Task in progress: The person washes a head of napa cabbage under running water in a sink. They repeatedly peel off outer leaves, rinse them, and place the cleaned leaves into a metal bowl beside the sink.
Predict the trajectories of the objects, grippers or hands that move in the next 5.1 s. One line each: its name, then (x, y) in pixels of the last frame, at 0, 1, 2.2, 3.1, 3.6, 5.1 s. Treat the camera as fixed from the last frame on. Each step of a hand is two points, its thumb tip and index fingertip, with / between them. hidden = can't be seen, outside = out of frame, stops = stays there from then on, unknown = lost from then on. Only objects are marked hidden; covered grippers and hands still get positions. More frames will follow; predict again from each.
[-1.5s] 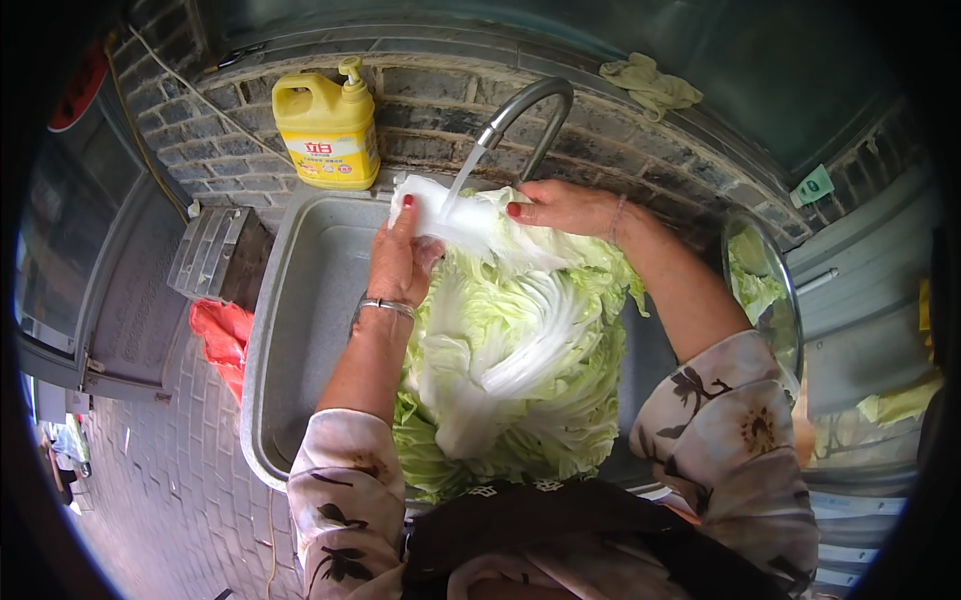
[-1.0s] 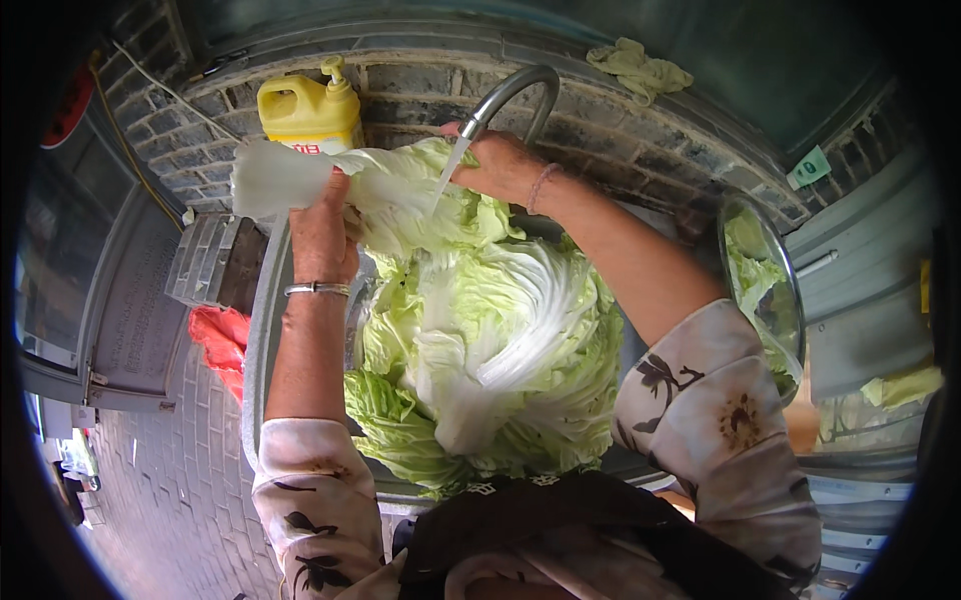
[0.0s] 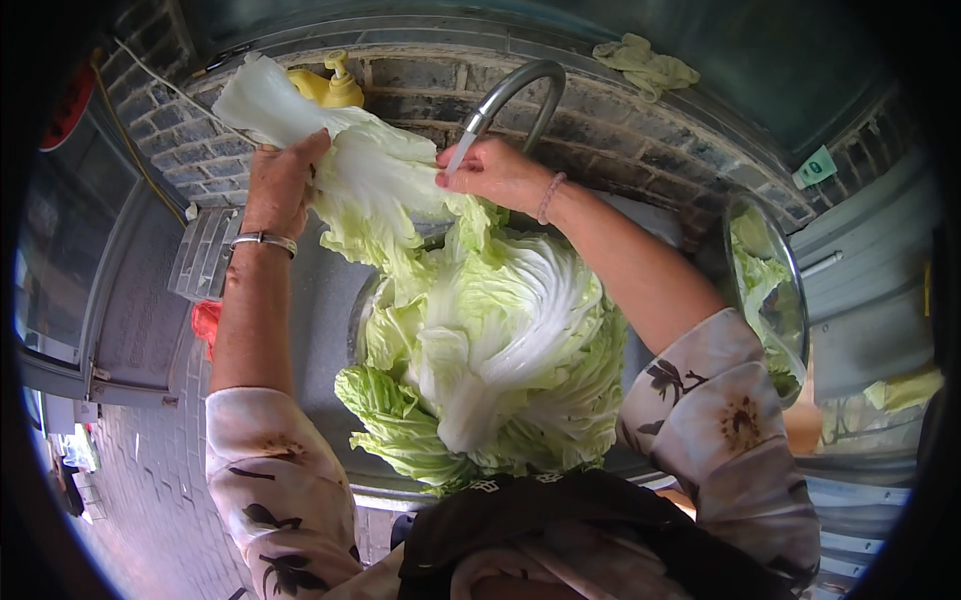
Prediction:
pale green napa cabbage leaf: (357, 165) (487, 254) (772, 222) (759, 290) stops
napa cabbage leaf with broken stem: (521, 322) (521, 322) (563, 311) (486, 245) (466, 208) (449, 197)
left hand: (326, 130)/(327, 124) (398, 209)/(429, 213) (507, 385)/(497, 333) (436, 216)/(441, 211) (441, 269)/(443, 266) (418, 269)/(420, 253)
right hand: (440, 184)/(438, 171) (495, 237)/(468, 218) (806, 200)/(805, 171) (469, 250)/(467, 258) (468, 206)/(474, 229) (457, 185)/(464, 203)

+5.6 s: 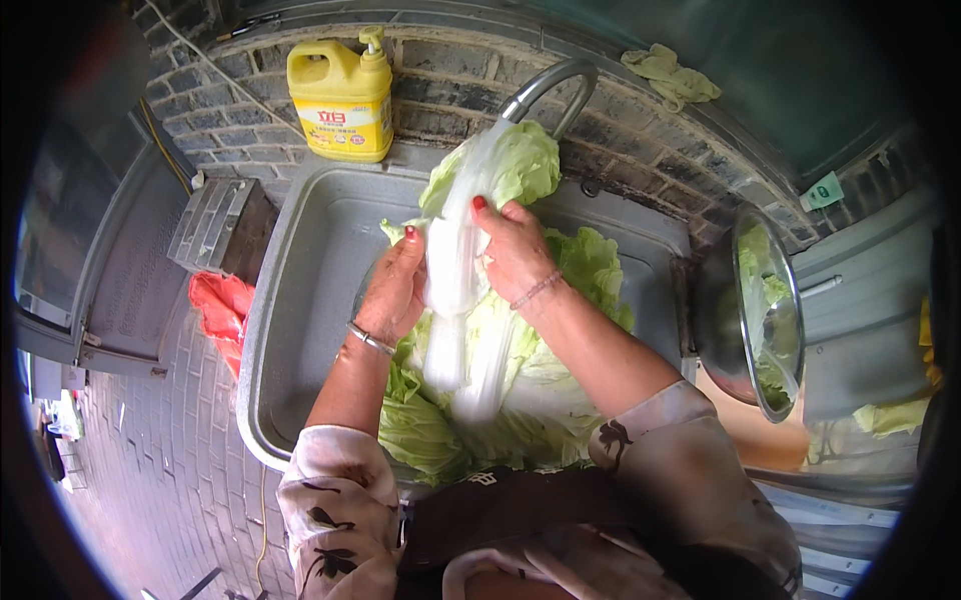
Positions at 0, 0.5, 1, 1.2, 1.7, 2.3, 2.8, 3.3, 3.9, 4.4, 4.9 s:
napa cabbage leaf with broken stem: (473, 202) (478, 240) (493, 246) (506, 242) (499, 218) (491, 250) (484, 250) (495, 243) (498, 231) (490, 224) (453, 174)
left hand: (408, 225)/(446, 232) (372, 204)/(418, 197) (408, 232)/(430, 206) (418, 224)/(446, 212) (326, 148)/(369, 163) (408, 169)/(396, 194) (400, 188)/(379, 215) (414, 215)/(395, 196) (418, 217)/(418, 209) (407, 155)/(398, 145) (410, 229)/(417, 235)
right hand: (474, 201)/(475, 210) (535, 281)/(533, 288) (587, 286)/(574, 251) (595, 303)/(595, 242) (565, 220)/(540, 236) (563, 249)/(534, 270) (556, 240)/(525, 267) (544, 215)/(516, 255) (537, 208)/(510, 242) (530, 210)/(496, 233) (477, 139)/(442, 156)

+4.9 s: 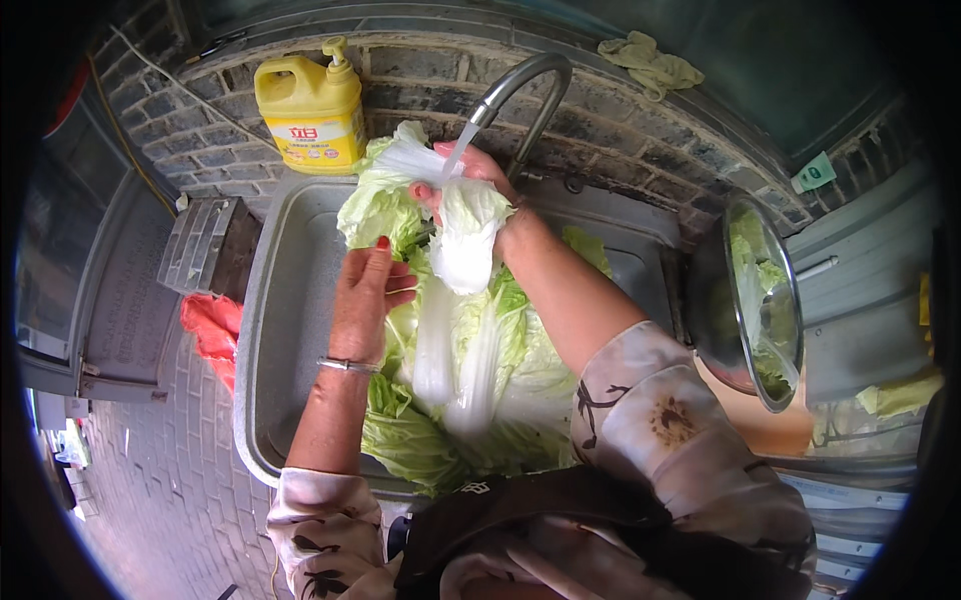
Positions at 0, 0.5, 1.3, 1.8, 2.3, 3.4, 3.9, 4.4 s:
napa cabbage leaf with broken stem: (420, 187) (441, 191) (762, 280) (754, 286) stops
small napa cabbage leaf: (434, 330) (434, 330) (434, 330) (434, 330) (439, 317) (434, 217) (408, 229) (404, 246)
left hand: (383, 248)/(391, 252) (453, 269)/(473, 284) (375, 310)/(377, 302) (386, 309)/(387, 298) (419, 344)/(396, 319) (420, 279)/(416, 255) (402, 271)/(419, 264) (313, 241)/(338, 209)
right hand: (443, 149)/(410, 169) (458, 154)/(428, 176) (730, 318)/(724, 295) (760, 350)/(759, 339) (733, 312)/(740, 292) (438, 193)/(436, 189) (402, 231)/(402, 217) (441, 283)/(428, 258)

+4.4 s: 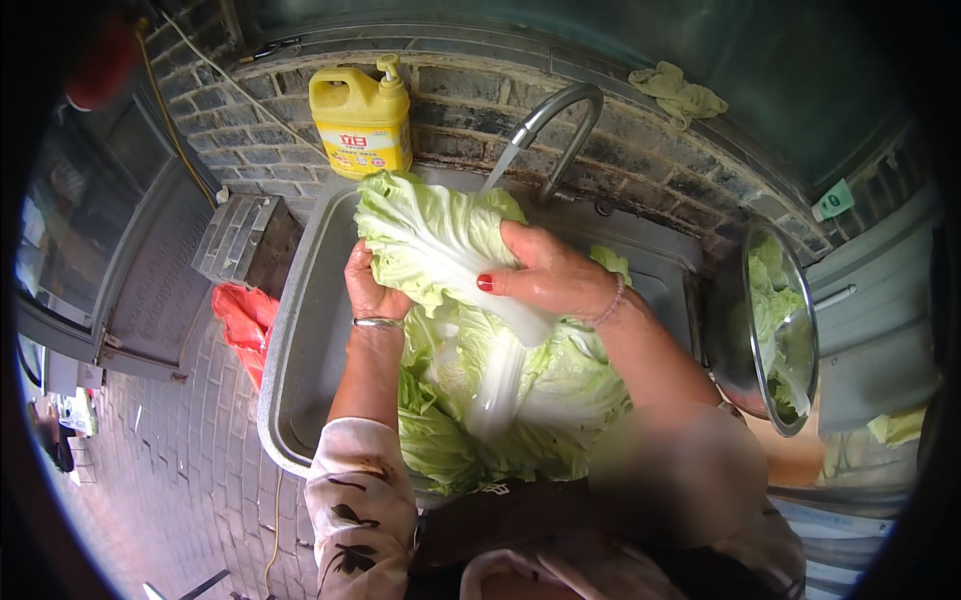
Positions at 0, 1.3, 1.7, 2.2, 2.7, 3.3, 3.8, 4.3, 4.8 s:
small napa cabbage leaf: (451, 247) (523, 248) (485, 234) (453, 264) (487, 260) (469, 238) (446, 200) (603, 250) (796, 310)
left hand: (363, 237)/(389, 210) (462, 216)/(468, 195) (402, 192)/(414, 187) (344, 198)/(362, 201) (460, 231)/(442, 196) (414, 227)/(419, 264) (488, 246)/(490, 244) (469, 291)/(469, 292) (455, 333)/(450, 315)
right hand: (483, 283)/(472, 260) (569, 291)/(572, 249) (548, 285)/(557, 211) (489, 263)/(478, 261) (505, 230)/(487, 253) (485, 230)/(461, 237) (452, 191)/(440, 184) (610, 242)/(592, 194) (781, 343)/(792, 311)

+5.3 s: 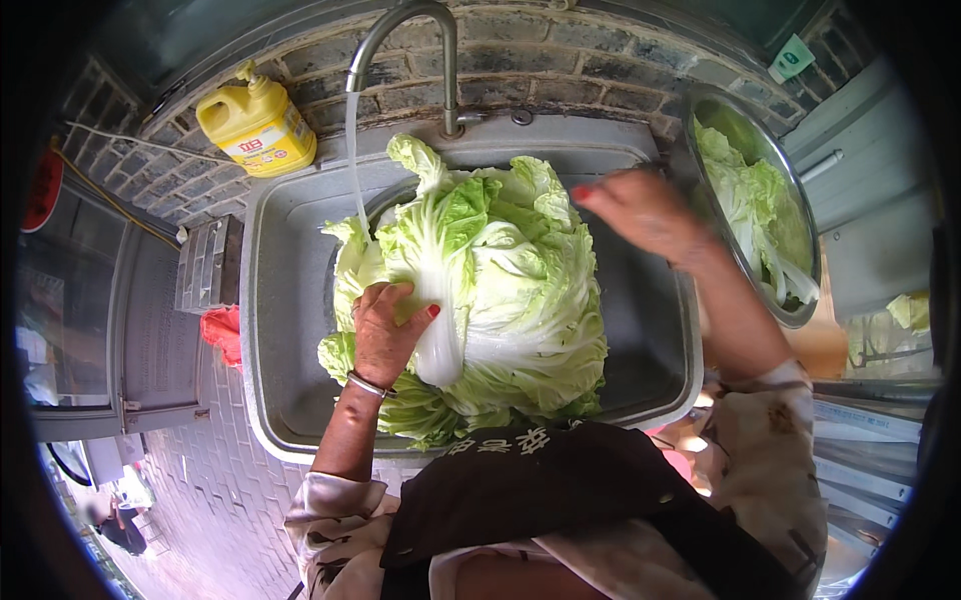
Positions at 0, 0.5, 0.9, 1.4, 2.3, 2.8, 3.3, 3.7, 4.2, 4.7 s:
napa cabbage leaf with dark green tip: (435, 270) (389, 255) (386, 247) (376, 245) (382, 232) (394, 237) (380, 224) (365, 207) (362, 192) (370, 177)
left hand: (433, 315)/(409, 289) (347, 249)/(354, 234) (339, 191)/(352, 186) (331, 196)/(332, 165) (310, 175)/(331, 150) (367, 183)/(365, 157) (343, 144)/(342, 144) (336, 181)/(336, 161) (337, 166)/(340, 154) (365, 214)/(377, 195)
right hand: (579, 194)/(617, 220) (396, 203)/(391, 192) (385, 195)/(377, 161) (383, 176)/(372, 167) (407, 162)/(392, 141) (388, 139)/(383, 125) (371, 209)/(372, 195) (370, 170)/(366, 155) (370, 154)/(374, 121) (404, 127)/(404, 119)

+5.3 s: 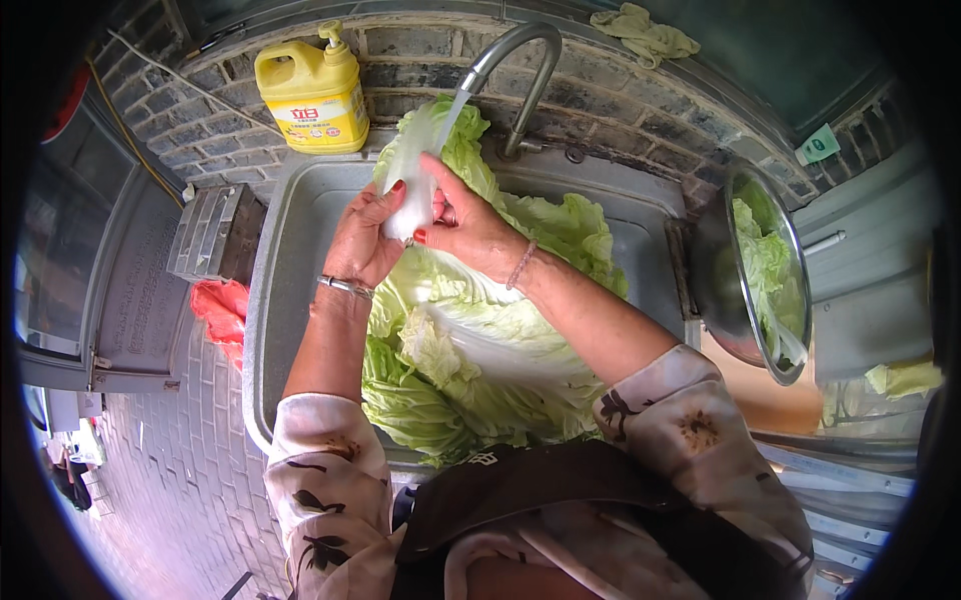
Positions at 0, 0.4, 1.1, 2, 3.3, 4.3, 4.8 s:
napa cabbage leaf with dark green tip: (423, 168) (429, 172) (429, 163) (455, 228) (400, 169) (520, 205) (447, 234)
left hand: (402, 189)/(411, 174) (409, 192)/(419, 176) (461, 263)/(466, 223) (414, 205)/(422, 195) (364, 163)/(360, 133) (416, 184)/(423, 187) (349, 196)/(374, 192)
right hand: (414, 238)/(425, 158) (424, 245)/(422, 163) (423, 191)/(455, 169) (478, 242)/(455, 248) (435, 191)/(411, 214) (529, 202)/(541, 227) (458, 207)/(404, 176)

